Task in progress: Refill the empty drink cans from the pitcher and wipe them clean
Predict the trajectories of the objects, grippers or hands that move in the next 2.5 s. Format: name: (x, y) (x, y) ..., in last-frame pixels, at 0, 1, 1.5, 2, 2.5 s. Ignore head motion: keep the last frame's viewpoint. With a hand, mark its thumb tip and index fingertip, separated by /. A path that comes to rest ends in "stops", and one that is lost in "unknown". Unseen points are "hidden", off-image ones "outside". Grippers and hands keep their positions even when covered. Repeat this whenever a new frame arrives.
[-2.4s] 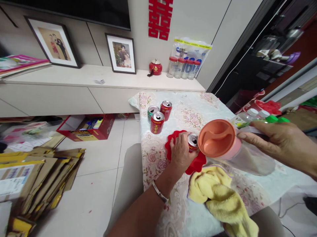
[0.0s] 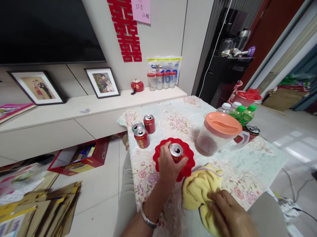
red drink can: (176, 154) (181, 160) (179, 160) stops
yellow cloth: (203, 192) (192, 188) (190, 184) (188, 192) (192, 183)
left hand: (182, 156)/(171, 143) (184, 157)/(178, 150) (184, 161)/(176, 150) (182, 161)/(175, 150) (185, 162)/(175, 150)
right hand: (213, 202)/(208, 200) (190, 156)/(186, 155) (183, 148)/(182, 150) (181, 172)/(179, 176) (184, 160)/(183, 157)

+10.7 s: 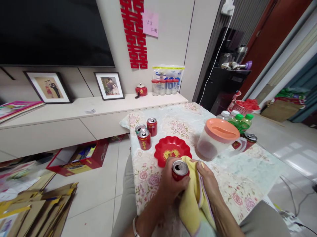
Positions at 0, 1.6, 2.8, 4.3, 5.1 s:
red drink can: (180, 172) (182, 154) (181, 146) (180, 145) (182, 154)
yellow cloth: (194, 197) (189, 196) (182, 185) (185, 176) (186, 176)
left hand: (186, 178)/(182, 163) (191, 156)/(177, 142) (190, 146)/(178, 130) (182, 145)/(176, 133) (193, 159)/(181, 142)
right hand: (195, 160)/(190, 162) (190, 157)/(184, 154) (189, 146)/(178, 150) (189, 146)/(180, 145) (191, 140)/(182, 138)

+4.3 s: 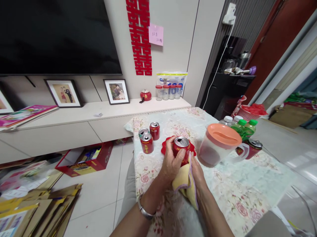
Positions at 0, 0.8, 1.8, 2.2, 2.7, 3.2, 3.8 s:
red drink can: (181, 149) (183, 159) (168, 144) (172, 154) (173, 157) stops
yellow cloth: (186, 181) (186, 181) (186, 200) (209, 209) (191, 176) (191, 180) (187, 175)
red scalloped plate: (177, 149) (177, 149) (179, 156) (174, 167) stops
left hand: (183, 149)/(177, 137) (194, 164)/(182, 146) (175, 144)/(164, 133) (179, 156)/(171, 145) (182, 161)/(174, 147) (179, 164)/(172, 149) (176, 163)/(172, 147)
right hand: (190, 150)/(182, 149) (191, 144)/(183, 142) (184, 173)/(184, 174) (196, 180)/(191, 178) (181, 151)/(177, 146) (176, 155)/(174, 157) (186, 152)/(185, 145)

